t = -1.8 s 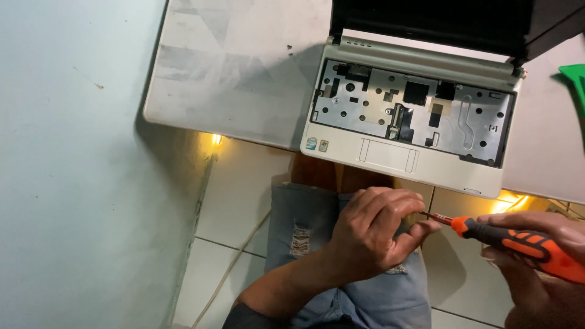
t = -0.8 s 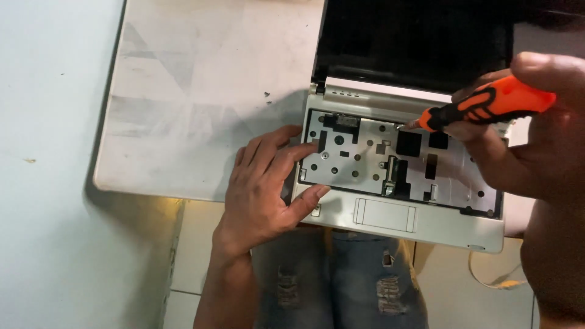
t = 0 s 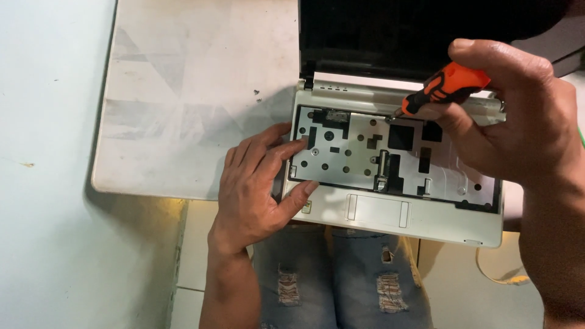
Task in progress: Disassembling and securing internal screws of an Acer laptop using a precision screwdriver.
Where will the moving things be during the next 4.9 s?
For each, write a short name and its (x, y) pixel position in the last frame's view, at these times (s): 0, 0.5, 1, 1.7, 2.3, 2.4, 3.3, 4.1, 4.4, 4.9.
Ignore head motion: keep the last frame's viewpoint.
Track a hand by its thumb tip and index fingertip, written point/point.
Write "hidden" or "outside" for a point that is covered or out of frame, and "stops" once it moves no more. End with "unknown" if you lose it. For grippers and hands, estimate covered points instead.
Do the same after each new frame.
orange and black precision screwdriver: (441, 89) (432, 96) (434, 96) (430, 96) (427, 96) (426, 99) (432, 92) (433, 90) (428, 92) (428, 90)
right hand: (432, 103)/(480, 49) (434, 108)/(450, 60) (438, 103)/(444, 50) (426, 105)/(432, 49) (410, 104)/(423, 52) (420, 104)/(426, 51) (413, 107)/(440, 46) (414, 103)/(442, 44) (411, 107)/(435, 44) (413, 97)/(434, 49)

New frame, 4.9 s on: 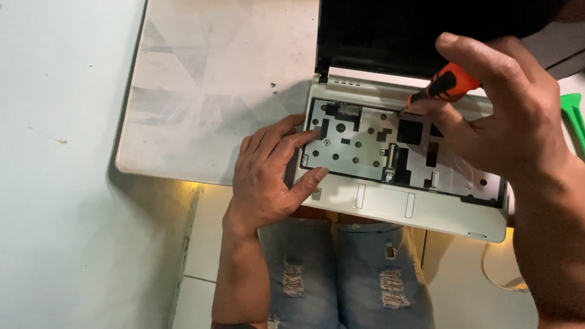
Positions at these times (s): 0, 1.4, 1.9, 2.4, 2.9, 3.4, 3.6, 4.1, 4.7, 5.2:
orange and black precision screwdriver: (443, 86) (435, 89) (435, 84) (439, 87) (439, 85) (443, 89) (442, 82) (432, 83) (438, 77) (434, 78)
right hand: (427, 94)/(451, 44) (431, 101)/(443, 52) (436, 99)/(444, 47) (433, 100)/(449, 53) (436, 103)/(453, 46) (442, 98)/(458, 50) (427, 102)/(453, 45) (421, 100)/(444, 46) (428, 92)/(448, 37) (423, 95)/(444, 40)

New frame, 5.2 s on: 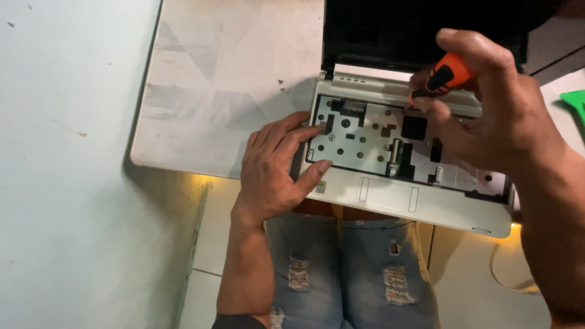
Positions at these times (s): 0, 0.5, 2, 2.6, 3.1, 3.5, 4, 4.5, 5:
orange and black precision screwdriver: (441, 79) (437, 81) (483, 76) outside outside (564, 86) (468, 125) (463, 131) (462, 139)
tiny dark screw: (281, 81) (281, 81) (281, 81) (291, 98) (301, 113) (308, 125) (352, 159) (354, 164) (356, 159)
left hand: (331, 162)/(319, 129) (331, 163)/(319, 131) (275, 102)/(274, 81) (287, 79)/(283, 80) (278, 92)/(271, 88) (303, 138)/(291, 126) (344, 169)/(325, 149) (347, 174)/(333, 157) (347, 170)/(334, 157)
right hand: (431, 96)/(451, 41) (434, 100)/(448, 45) (451, 85)/(469, 58) outside outside (511, 110)/(552, 66) (429, 152)/(522, 83) (432, 155)/(517, 93) (418, 165)/(517, 103)

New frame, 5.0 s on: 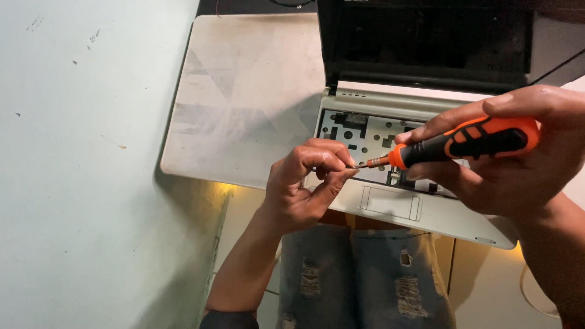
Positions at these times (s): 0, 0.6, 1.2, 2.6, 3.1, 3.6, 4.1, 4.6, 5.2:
orange and black precision screwdriver: (457, 143) (472, 139) (565, 96) (529, 101) (524, 99) (524, 101) (525, 102) stops
tiny dark screw: (356, 167) (360, 163) (474, 129) hidden hidden hidden hidden hidden hidden
left hand: (350, 178)/(336, 166) (348, 171)/(333, 147) (323, 146)/(318, 135) stops
right hand: (418, 170)/(503, 106) (432, 166)/(514, 90) (518, 108)/outside (517, 115)/(554, 61) (512, 114)/(548, 63) (493, 113)/(535, 64) (494, 119)/(537, 64) (515, 120)/(545, 60) (491, 119)/(536, 62)

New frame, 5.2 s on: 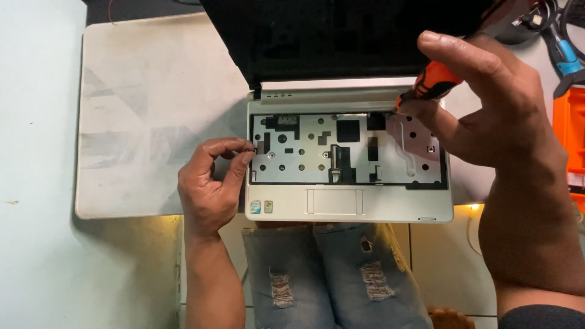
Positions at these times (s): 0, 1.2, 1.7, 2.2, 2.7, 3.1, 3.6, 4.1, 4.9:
orange and black precision screwdriver: (431, 85) (425, 95) (436, 87) (436, 86) (431, 85) (429, 89) (431, 89) (494, 99) (573, 114)
right hand: (405, 102)/(426, 42) (407, 118)/(416, 56) (414, 103)/(435, 41) (426, 94)/(433, 42) (412, 102)/(429, 39) (427, 107)/(432, 35) (407, 116)/(430, 42) (461, 115)/(535, 47) (521, 128)/outside

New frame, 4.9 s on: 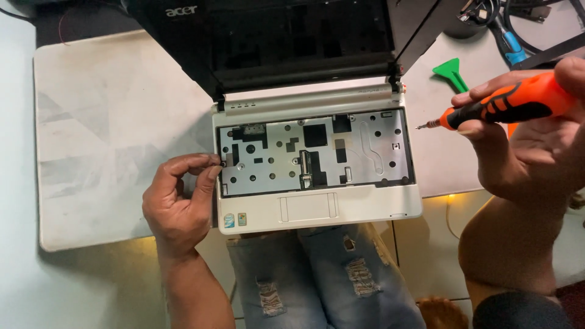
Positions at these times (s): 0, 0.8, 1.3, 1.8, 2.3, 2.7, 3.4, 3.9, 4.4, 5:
orange and black precision screwdriver: (507, 104) (413, 122) (344, 127) (268, 153) (266, 155) (264, 156) (248, 164) (253, 163) stops
left hand: (217, 171)/(204, 161) (212, 179)/(199, 170) (208, 177)/(197, 168) (205, 175)/(196, 168) (208, 178)/(198, 171) (210, 178)/(199, 171) (214, 179)/(204, 169) stops
right hand: (467, 119)/(555, 63) (401, 139)/(394, 99) (336, 148)/(312, 113) (279, 182)/(258, 139) (275, 181)/(259, 147) (277, 182)/(255, 142) (262, 179)/(217, 152) (275, 175)/(221, 146) (271, 175)/(225, 153) (264, 184)/(220, 156)

